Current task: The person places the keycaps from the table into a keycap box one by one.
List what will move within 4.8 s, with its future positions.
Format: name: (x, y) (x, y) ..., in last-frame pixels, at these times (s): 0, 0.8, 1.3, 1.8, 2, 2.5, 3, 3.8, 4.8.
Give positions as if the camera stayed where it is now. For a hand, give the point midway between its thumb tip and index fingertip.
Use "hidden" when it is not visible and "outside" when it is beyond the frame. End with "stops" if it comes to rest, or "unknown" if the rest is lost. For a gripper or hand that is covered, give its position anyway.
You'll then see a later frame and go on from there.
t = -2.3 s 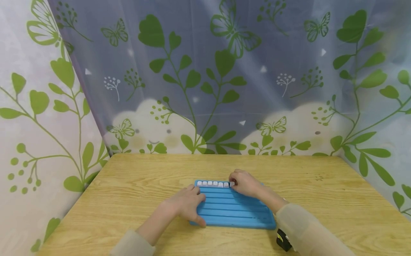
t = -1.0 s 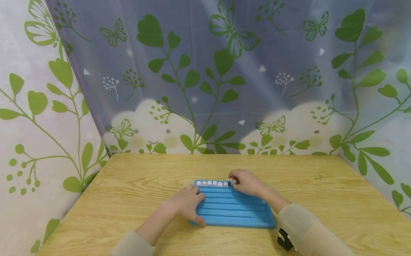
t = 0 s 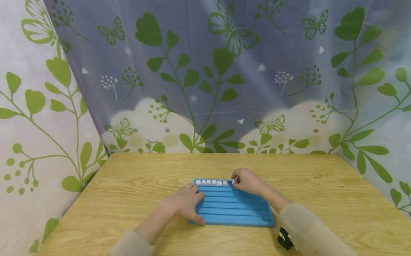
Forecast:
right hand: (231, 179) (230, 179) (229, 179) (228, 180) (228, 180) (227, 180) (227, 180) (229, 181) (267, 185)

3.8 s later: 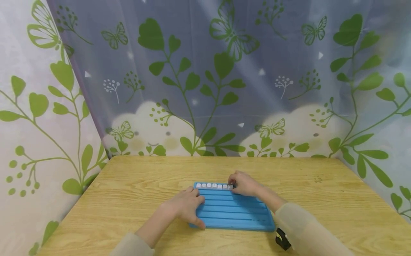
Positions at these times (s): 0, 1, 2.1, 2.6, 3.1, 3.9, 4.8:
white keycap: hidden (283, 204) (281, 200) (280, 192) (277, 184) (270, 183) (245, 181)
right hand: (230, 184) (267, 188) (273, 197) (272, 190) (271, 182) (263, 181) (241, 178)

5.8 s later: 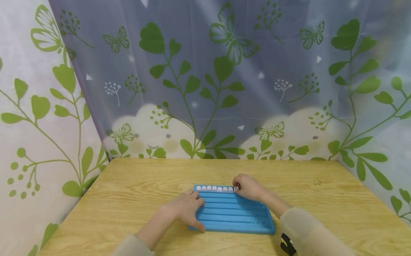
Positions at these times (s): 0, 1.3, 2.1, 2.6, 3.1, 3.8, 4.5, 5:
white keycap: (269, 202) (269, 202) (269, 202) (269, 202) (269, 202) (269, 201) (268, 193) (258, 184)
right hand: (234, 186) (233, 186) (233, 186) (235, 184) (251, 178) (264, 198) (262, 191) (254, 184)

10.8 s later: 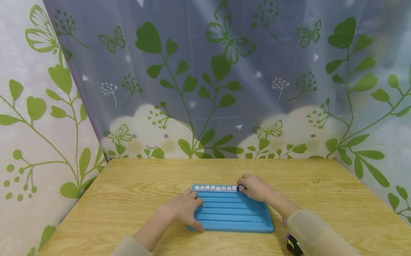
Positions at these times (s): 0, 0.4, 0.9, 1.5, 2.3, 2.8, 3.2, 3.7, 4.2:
right hand: (238, 185) (238, 186) (237, 185) (237, 185) (237, 185) (258, 178) (279, 192) (290, 206) (289, 208)

